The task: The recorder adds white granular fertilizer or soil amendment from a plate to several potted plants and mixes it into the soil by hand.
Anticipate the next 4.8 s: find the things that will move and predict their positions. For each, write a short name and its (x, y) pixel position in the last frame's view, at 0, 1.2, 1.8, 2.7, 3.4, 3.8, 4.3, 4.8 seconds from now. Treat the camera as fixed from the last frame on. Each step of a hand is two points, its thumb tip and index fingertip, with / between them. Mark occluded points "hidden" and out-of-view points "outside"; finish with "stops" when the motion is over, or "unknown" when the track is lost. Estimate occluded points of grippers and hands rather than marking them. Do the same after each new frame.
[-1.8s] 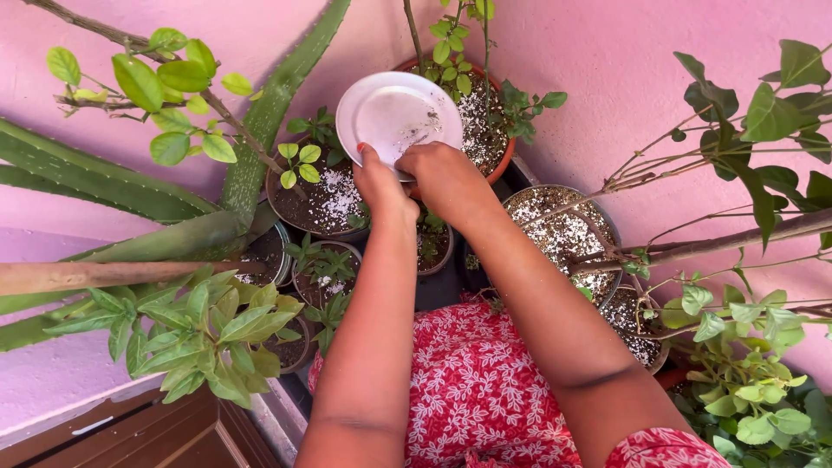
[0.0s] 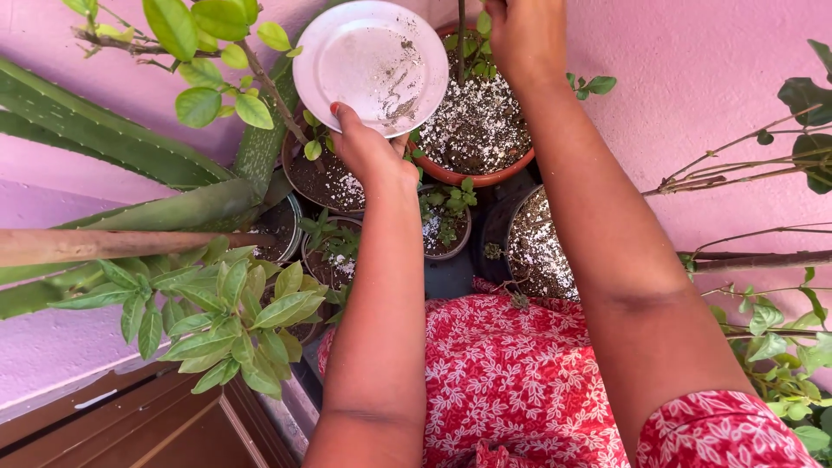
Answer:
round silver metal plate: (370, 70) (502, 67) (464, 98) (451, 107) (460, 119) (455, 122) (415, 98) (394, 92)
left hand: (335, 106)/(338, 100) (376, 92)/(390, 81) (400, 100)/(412, 95) (393, 113)/(407, 103) (404, 114)/(416, 104) (399, 121)/(411, 112) (365, 114)/(373, 101) (337, 117)/(341, 104)

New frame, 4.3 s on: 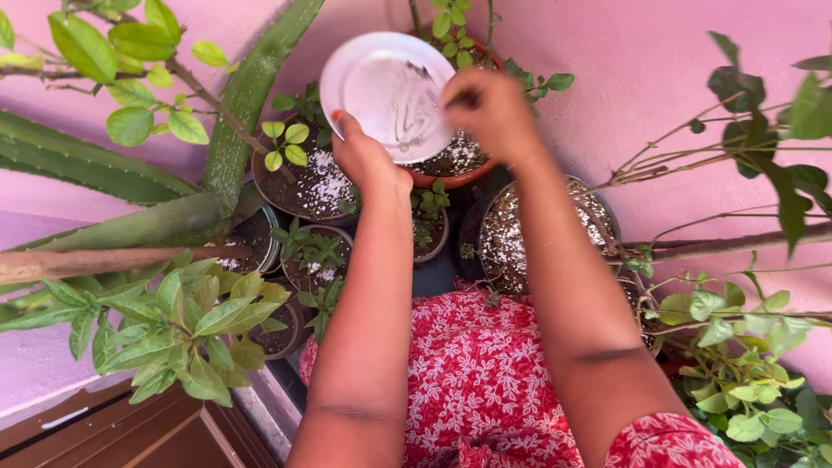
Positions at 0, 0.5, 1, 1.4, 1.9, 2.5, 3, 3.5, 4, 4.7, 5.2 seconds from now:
round silver metal plate: (389, 97) (368, 92) (391, 94) (452, 88) (462, 77) (426, 78) (434, 68) (432, 66) (435, 64) (434, 90) (464, 100)
left hand: (340, 114)/(348, 102) (311, 118)/(317, 106) (335, 112)/(344, 103) (366, 89)/(387, 82) (340, 92)/(360, 82) (318, 121)/(334, 85) (314, 115)/(305, 78) (314, 114)/(301, 83) (316, 113)/(303, 81) (345, 89)/(385, 65) (383, 92)/(424, 78)
right hand: (452, 120)/(446, 106) (525, 58)/(532, 47) (541, 63)/(540, 49) (517, 72)/(506, 74) (530, 73)/(520, 77) (487, 92)/(481, 92) (483, 99)/(481, 97) (484, 97)/(484, 91) (484, 94)/(484, 89) (501, 86)/(499, 81) (434, 143)/(419, 125)

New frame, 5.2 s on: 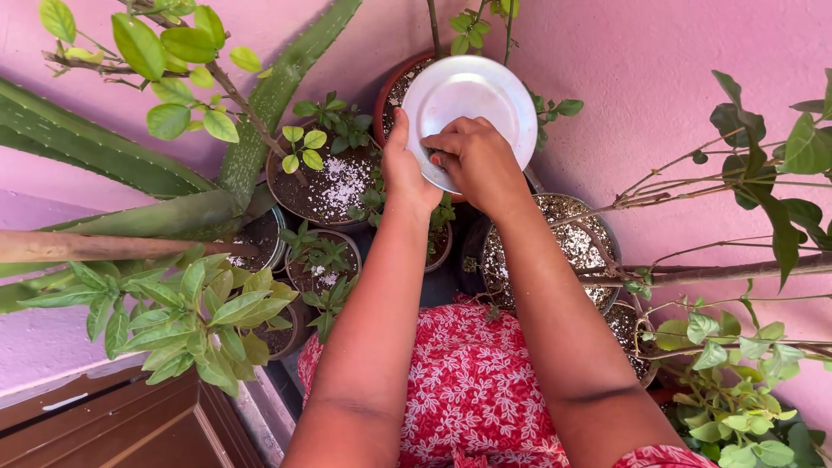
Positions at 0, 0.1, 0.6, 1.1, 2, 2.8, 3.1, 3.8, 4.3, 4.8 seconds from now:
round silver metal plate: (469, 124) (468, 129) (462, 140) (458, 128) (443, 126) (439, 126) (402, 112) (434, 119) (430, 130) (457, 133)
left hand: (393, 112)/(432, 101) (397, 116)/(432, 107) (397, 124)/(421, 123) (388, 116)/(421, 104) (370, 121)/(403, 106) (367, 121)/(400, 107) (330, 126)/(358, 102) (359, 117)/(394, 99) (361, 123)/(395, 109) (386, 123)/(420, 108)
right hand: (440, 162)/(426, 144) (436, 162)/(427, 147) (427, 148)/(438, 143) (470, 111)/(470, 111) (453, 127)/(453, 122) (460, 123)/(452, 115) (500, 90)/(497, 80) (444, 131)/(425, 112) (424, 184)/(418, 177) (463, 148)/(454, 139)

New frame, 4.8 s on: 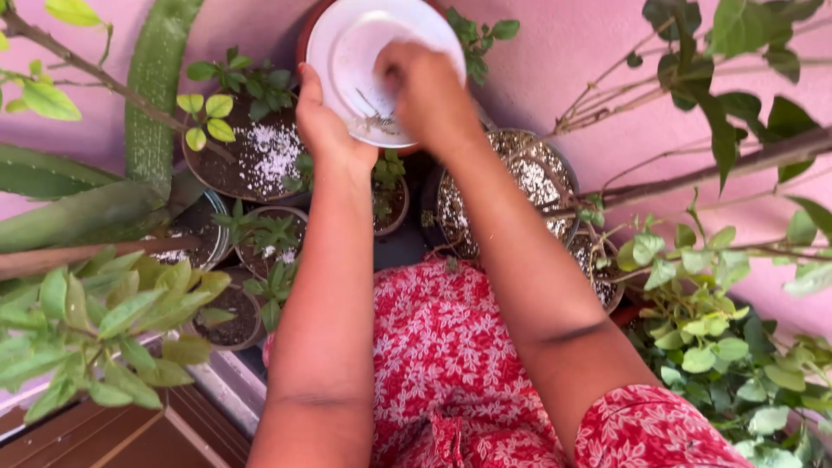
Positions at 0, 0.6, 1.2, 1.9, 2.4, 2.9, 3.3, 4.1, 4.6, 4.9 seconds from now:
round silver metal plate: (386, 68) (423, 116) (426, 145) (430, 141) (455, 145) (456, 147) (452, 140) (439, 143) (489, 186) (490, 194)
left hand: (300, 68)/(337, 43) (316, 77)/(357, 58) (305, 116)/(351, 90) (311, 104)/(356, 80) (333, 105)/(379, 85) (333, 104)/(379, 85) (329, 100)/(376, 83) (321, 98)/(368, 78) (479, 155)/(442, 126) (491, 187)/(448, 139)
right hand: (392, 84)/(378, 74) (520, 225)/(513, 185) (480, 182)/(474, 154) (487, 183)/(481, 157) (498, 160)/(528, 140) (485, 171)/(514, 146) (467, 183)/(474, 149) (509, 198)/(499, 181) (508, 191)/(493, 182) (513, 201)/(501, 190)

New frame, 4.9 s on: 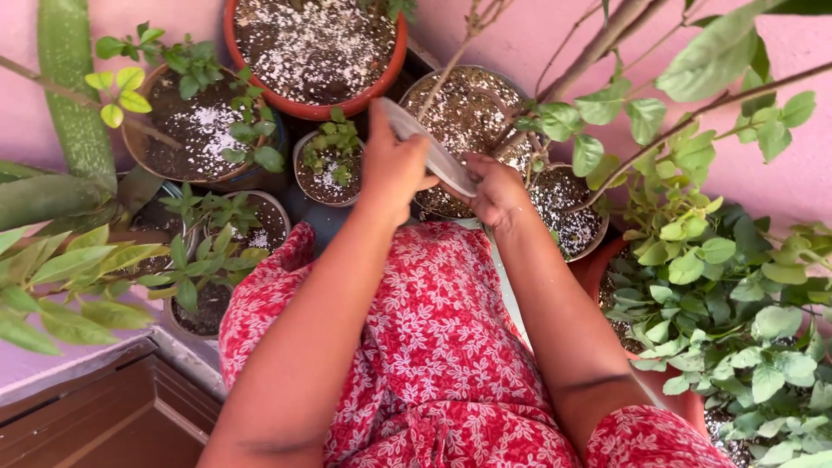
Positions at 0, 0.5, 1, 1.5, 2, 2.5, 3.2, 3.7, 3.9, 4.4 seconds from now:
round silver metal plate: (428, 148) (470, 183) (535, 375) (523, 392) (523, 367) (582, 401) stops
left hand: (422, 139)/(378, 101) (407, 147)/(413, 122) (294, 131)/(302, 118) (292, 73)/(310, 66) (387, 89)/(382, 62) (430, 140)/(427, 127) (459, 197)/(479, 152) (434, 156)/(459, 119) (434, 165)/(460, 130) (455, 158)/(475, 142)
right hand: (473, 159)/(462, 152) (503, 193)/(494, 184) (553, 387)/(547, 378) (515, 421)/(516, 414) (513, 386)/(511, 384) (506, 299)/(500, 279) (501, 188)/(514, 154) (503, 183)/(501, 168) (512, 169)/(522, 143) (511, 159)/(512, 136)

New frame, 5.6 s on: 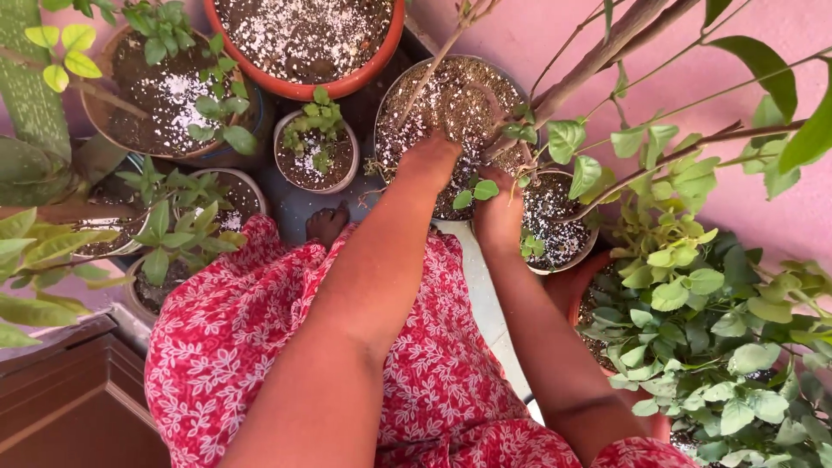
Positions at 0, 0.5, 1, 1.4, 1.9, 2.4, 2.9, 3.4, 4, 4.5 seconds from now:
left hand: (444, 161)/(453, 152) (424, 144)/(437, 136) (397, 158)/(407, 146) (407, 134)/(410, 132) (420, 154)/(421, 147) (431, 136)/(436, 136) (406, 145)/(414, 141) (384, 129)/(384, 121) (420, 155)/(426, 144) (444, 149)/(459, 138)
right hand: (485, 184)/(479, 167) (461, 196)/(448, 180) (419, 131)/(410, 97) (418, 174)/(407, 161) (469, 187)/(457, 179) (453, 156)/(453, 122) (437, 130)/(435, 99) (452, 167)/(423, 138) (476, 179)/(460, 157) (488, 198)/(478, 173)

